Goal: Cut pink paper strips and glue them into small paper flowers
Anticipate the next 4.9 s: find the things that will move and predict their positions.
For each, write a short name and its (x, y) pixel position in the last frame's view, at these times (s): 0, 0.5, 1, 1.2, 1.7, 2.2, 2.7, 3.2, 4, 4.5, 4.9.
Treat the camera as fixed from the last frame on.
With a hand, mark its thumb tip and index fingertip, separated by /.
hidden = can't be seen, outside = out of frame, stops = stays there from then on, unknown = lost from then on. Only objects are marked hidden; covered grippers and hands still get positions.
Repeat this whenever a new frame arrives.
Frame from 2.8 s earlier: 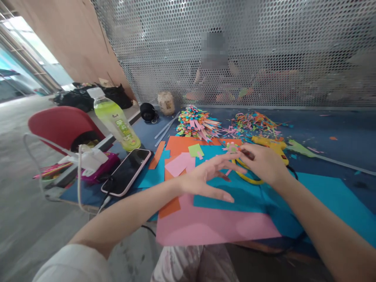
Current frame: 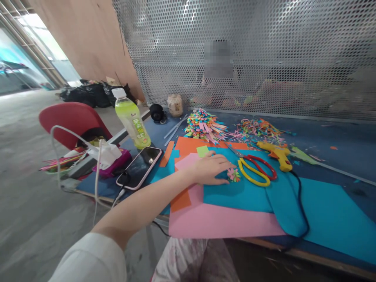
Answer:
yellow hot glue gun: (278, 153) (278, 153) (278, 153) (278, 153) (278, 153) (273, 149) (276, 150) (276, 150) (287, 133) (287, 132) (283, 133)
left hand: (229, 183)/(234, 169) (228, 183)/(234, 169) (228, 182)/(233, 172) (228, 183)/(233, 173) (228, 183)/(233, 173) (226, 179)/(235, 169) (228, 175)/(241, 167) (218, 171)/(228, 154) (223, 163)/(231, 151) (225, 164)/(230, 150) (223, 161)/(228, 151)

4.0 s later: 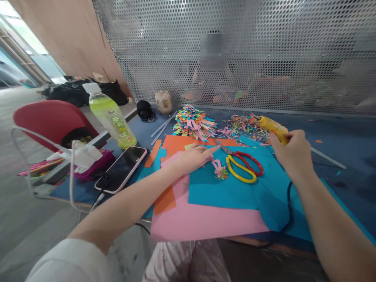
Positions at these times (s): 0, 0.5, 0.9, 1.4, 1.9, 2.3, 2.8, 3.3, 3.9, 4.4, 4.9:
yellow hot glue gun: (274, 128) (273, 127) (270, 128) (256, 131) (251, 133) (247, 135) (244, 136) (245, 136) (264, 135) (261, 145) (263, 145)
small pink paper strip: hidden hidden hidden (212, 149) (210, 147) (210, 147) (209, 146) (209, 147) (212, 149) (214, 152) (218, 155)
left hand: (211, 161)/(219, 148) (213, 162)/(218, 147) (211, 159)/(216, 148) (209, 151)/(208, 143) (207, 149)/(205, 142) (206, 148)/(205, 142) (206, 148)/(205, 143) (206, 149)/(206, 143) (209, 152)/(208, 143) (210, 154)/(209, 146) (213, 162)/(220, 155)
right hand: (271, 136)/(284, 136) (268, 136)/(282, 134) (266, 137)/(279, 135) (252, 144)/(266, 133) unknown

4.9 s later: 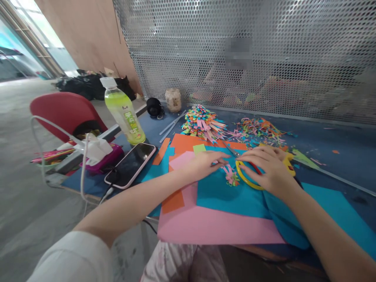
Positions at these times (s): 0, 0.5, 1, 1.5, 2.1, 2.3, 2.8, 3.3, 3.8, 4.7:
small pink paper strip: (229, 158) (237, 158) (241, 158) (246, 161) (246, 161) (246, 159) (249, 156) (248, 155) (244, 160) (240, 166)
left hand: (223, 165)/(231, 159) (229, 170)/(237, 159) (230, 190)/(243, 157) (228, 171)/(238, 155) (231, 184)/(244, 179) (232, 173)/(238, 162) (234, 168)/(230, 157) (234, 170)/(230, 158) (235, 172)/(232, 154) (236, 171)/(230, 151)
right hand: (241, 166)/(237, 163) (236, 170)/(235, 171) (245, 158)/(246, 162) (246, 156)/(246, 161) (246, 160)/(244, 158) (247, 158)/(247, 157) (248, 156)/(248, 155) (247, 159)/(250, 157) (246, 159)/(249, 159) (243, 161)/(243, 161)

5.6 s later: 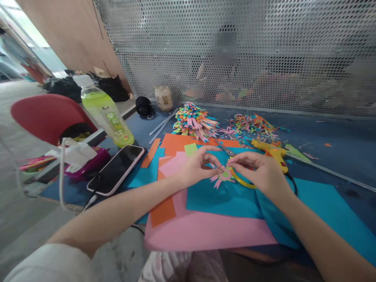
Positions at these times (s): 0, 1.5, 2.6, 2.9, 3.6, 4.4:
small multicolored paper flower: (224, 175) (224, 174) (224, 174) (222, 169) (227, 163) (226, 163)
left hand: (224, 172)/(220, 152) (224, 170)/(219, 152) (224, 171)/(219, 152) (224, 171)/(220, 151) (215, 170)/(227, 166) (218, 166)/(222, 142)

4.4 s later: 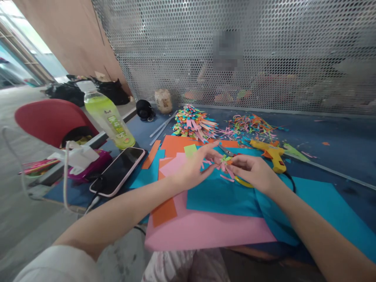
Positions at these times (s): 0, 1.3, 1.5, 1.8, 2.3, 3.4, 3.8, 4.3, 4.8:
small multicolored paper flower: (225, 163) (226, 163) (226, 163) (225, 164) (224, 160) (223, 161) (223, 160) (223, 161) (218, 153)
yellow hot glue gun: (271, 151) (271, 151) (271, 151) (271, 151) (271, 151) (271, 151) (271, 151) (271, 151) (270, 139)
left hand: (217, 166)/(220, 142) (216, 169)/(230, 154) (217, 169)/(230, 156) (214, 167)/(227, 153) (200, 149)/(208, 141) (217, 159)/(216, 166) (216, 160)/(216, 165) (217, 161)/(217, 164) (214, 155)/(212, 159)

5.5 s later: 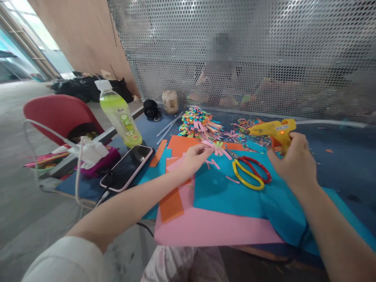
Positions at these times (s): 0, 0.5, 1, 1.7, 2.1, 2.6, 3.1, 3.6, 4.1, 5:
small multicolored paper flower: (219, 147) (215, 145) (215, 145) (215, 145) (216, 145) (217, 147) (227, 160) (231, 170) (234, 162) (237, 166)
yellow hot glue gun: (276, 131) (259, 136) (257, 137) (256, 136) (256, 136) (268, 132) (268, 151) (274, 154) stops
left hand: (216, 149)/(212, 154) (213, 144)/(206, 153) (214, 144)/(206, 153) (213, 145)/(206, 154) (214, 145)/(207, 154) (216, 147)/(210, 153) (226, 158)/(215, 164) (229, 171)/(223, 174) (214, 153)/(216, 148) (229, 177)/(232, 167)
right hand: (270, 147)/(286, 135) (259, 153)/(270, 139) (259, 152)/(266, 140) (259, 152)/(266, 141) (261, 151)/(268, 141) (264, 150)/(278, 137) (262, 151)/(278, 146) (234, 169)/(229, 167) (237, 165)/(239, 168) (241, 169)/(237, 166)

